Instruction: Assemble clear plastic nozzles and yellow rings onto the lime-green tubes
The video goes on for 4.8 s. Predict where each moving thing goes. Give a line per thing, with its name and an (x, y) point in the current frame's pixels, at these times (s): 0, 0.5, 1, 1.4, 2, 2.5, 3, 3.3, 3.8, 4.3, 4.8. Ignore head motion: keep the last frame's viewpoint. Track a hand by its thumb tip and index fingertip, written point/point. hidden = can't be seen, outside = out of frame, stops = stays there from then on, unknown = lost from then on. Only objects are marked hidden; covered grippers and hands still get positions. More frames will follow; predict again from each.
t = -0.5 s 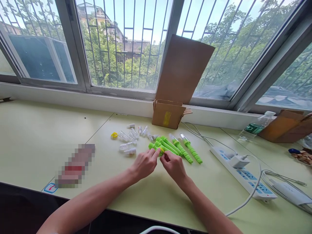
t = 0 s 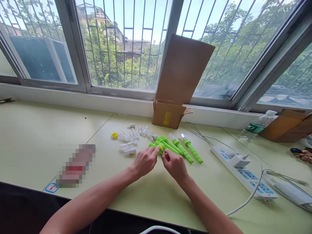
lime-green tube: (156, 152) (157, 152) (159, 152) (157, 148) (155, 150) (167, 149) stops
yellow ring: (161, 149) (161, 147) (163, 149) (159, 144) (156, 144) (166, 143) (166, 141) (166, 141) (164, 141) stops
left hand: (155, 156)/(160, 148) (154, 155)/(159, 148) (155, 157)/(161, 150) (155, 154)/(157, 142) (157, 152)/(154, 140) (156, 151)/(152, 137) (145, 140)/(145, 141) (142, 138)/(142, 138) (142, 140)/(143, 137) (146, 142)/(150, 139) (148, 140)/(153, 141)
right hand: (163, 153)/(164, 158) (163, 154)/(162, 151) (157, 160)/(157, 165) (163, 154)/(163, 145) (157, 158)/(161, 143) (164, 155)/(165, 154) stops

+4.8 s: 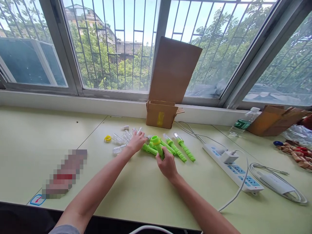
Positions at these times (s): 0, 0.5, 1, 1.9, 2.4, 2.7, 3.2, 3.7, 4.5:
lime-green tube: (159, 149) (159, 148) (157, 150) (154, 153) (152, 154) (152, 154) (151, 155) (152, 155) (152, 152)
yellow ring: (156, 142) (156, 142) (153, 144) (149, 150) (147, 150) (147, 150) (147, 152) (148, 151) (148, 148)
small nozzle with red tip: (147, 138) (145, 137) (133, 135) (140, 145) (138, 144) (139, 144) (139, 145) (140, 145) (142, 141)
left hand: (142, 141)/(147, 142) (141, 138)/(146, 138) (132, 134)/(132, 132) (140, 143)/(140, 141) (141, 144)/(139, 141) (141, 144)/(139, 141) (142, 145)/(141, 141) (143, 146)/(141, 138) (113, 141)/(122, 137)
right hand: (159, 155)/(160, 155) (159, 155)/(159, 155) (159, 157)/(158, 155) (158, 159)/(155, 153) (154, 159)/(152, 154) (152, 159)/(152, 154) (151, 160)/(149, 159) (151, 159)/(152, 155) (152, 157)/(153, 153)

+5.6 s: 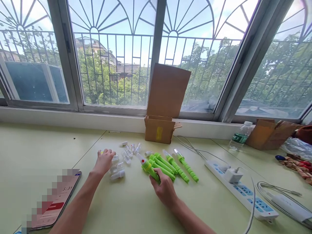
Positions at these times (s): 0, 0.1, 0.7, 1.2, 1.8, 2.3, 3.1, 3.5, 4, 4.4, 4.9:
small nozzle with red tip: (141, 159) (141, 159) (140, 160) (139, 162) (138, 163) (138, 164) (138, 163) (137, 163) (137, 165) hidden hidden
clear plastic nozzle cap: (115, 159) (115, 159) (120, 149) (123, 151) (130, 157) (134, 161) (134, 161) (134, 162) (133, 163) stops
left hand: (108, 160)/(115, 156) (109, 160)/(115, 157) (126, 151)/(121, 144) (129, 153)/(124, 148) (135, 158)/(130, 153) (138, 161)/(133, 156) (140, 163)/(134, 157) (140, 162)/(132, 157) (140, 163)/(134, 161) (140, 163)/(133, 162) (137, 161)/(132, 161)

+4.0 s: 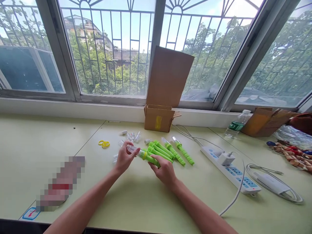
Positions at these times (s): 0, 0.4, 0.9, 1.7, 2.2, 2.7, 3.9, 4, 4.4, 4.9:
lime-green tube: (150, 159) (149, 159) (148, 159) (149, 159) (150, 158) (149, 160) (147, 163) (147, 162) (147, 165) (149, 158)
yellow ring: (145, 155) (144, 156) (142, 156) (143, 156) (144, 155) (142, 156) (141, 159) (141, 159) (141, 162) (143, 156)
clear plastic nozzle cap: (133, 150) (132, 150) (131, 151) (132, 151) (134, 152) (133, 152) (134, 156) (133, 156) (134, 158) (135, 155)
left hand: (140, 149)/(134, 147) (139, 149)/(133, 149) (137, 147)/(132, 148) (137, 147)/(133, 148) (137, 147)/(134, 148) (135, 146)/(133, 151) (134, 147)/(131, 155) (134, 148)/(131, 155) (135, 148)/(132, 157) (136, 147)/(135, 155)
right hand: (150, 163)/(150, 157) (150, 164)/(150, 156) (150, 164)/(149, 158) (150, 163)/(151, 159) (151, 163)/(151, 158) (151, 164)/(150, 159) (149, 167)/(148, 161) (149, 168)/(148, 162) (148, 165)/(152, 175) (155, 160)/(151, 155)

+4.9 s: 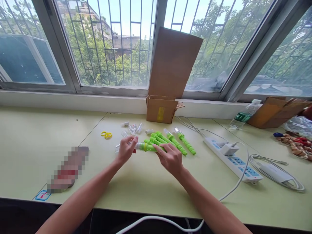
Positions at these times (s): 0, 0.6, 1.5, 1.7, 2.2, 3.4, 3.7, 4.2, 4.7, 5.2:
lime-green tube: (152, 148) (151, 154) (151, 155) (152, 150) (150, 154) (153, 151) (150, 154) (149, 159) (153, 152) (150, 157)
yellow ring: (145, 147) (143, 151) (144, 152) (145, 148) (143, 151) (146, 150) (143, 152) (141, 156) (146, 150) (142, 153)
clear plastic nozzle cap: (137, 146) (136, 148) (137, 149) (138, 147) (137, 149) (138, 149) (137, 150) (136, 154) (138, 148) (137, 152)
left hand: (138, 138)/(137, 146) (137, 139)/(133, 149) (139, 141)/(135, 149) (140, 140)/(138, 148) (137, 139)/(130, 151) (139, 138)/(135, 150) (137, 139)/(130, 150) (137, 144)/(131, 154) (138, 138)/(136, 149) (136, 141)/(132, 152)
right hand: (157, 150)/(153, 145) (151, 159)/(149, 153) (150, 158)/(147, 157) (154, 154)/(151, 147) (150, 159)/(148, 152) (155, 154)/(150, 149) (151, 159)/(148, 151) (150, 161)/(144, 156) (153, 155)/(149, 149) (148, 161)/(145, 152)

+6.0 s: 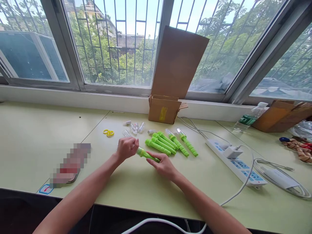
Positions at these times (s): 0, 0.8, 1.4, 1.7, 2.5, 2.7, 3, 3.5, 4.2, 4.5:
lime-green tube: (150, 157) (151, 157) (152, 156) (157, 148) (180, 138) stops
yellow ring: (142, 153) (144, 152) (145, 152) (152, 145) (176, 134) (178, 134) (178, 135) (178, 136) stops
clear plastic nozzle cap: (137, 150) (138, 150) (139, 150) (146, 142) (171, 128) (172, 129) (174, 130) stops
left hand: (138, 141)/(133, 149) (137, 138)/(134, 151) (138, 141)/(134, 149) (140, 140)/(139, 134) (141, 143)/(140, 137) (140, 144)/(140, 138) stops
right hand: (147, 160)/(145, 152) (150, 161)/(147, 151) (150, 160)/(147, 150) (157, 153)/(154, 144) (184, 143)/(183, 135) (185, 143)/(183, 136) (185, 144)/(183, 138) (184, 144)/(182, 141) (183, 144)/(182, 139) (182, 143)/(182, 140)

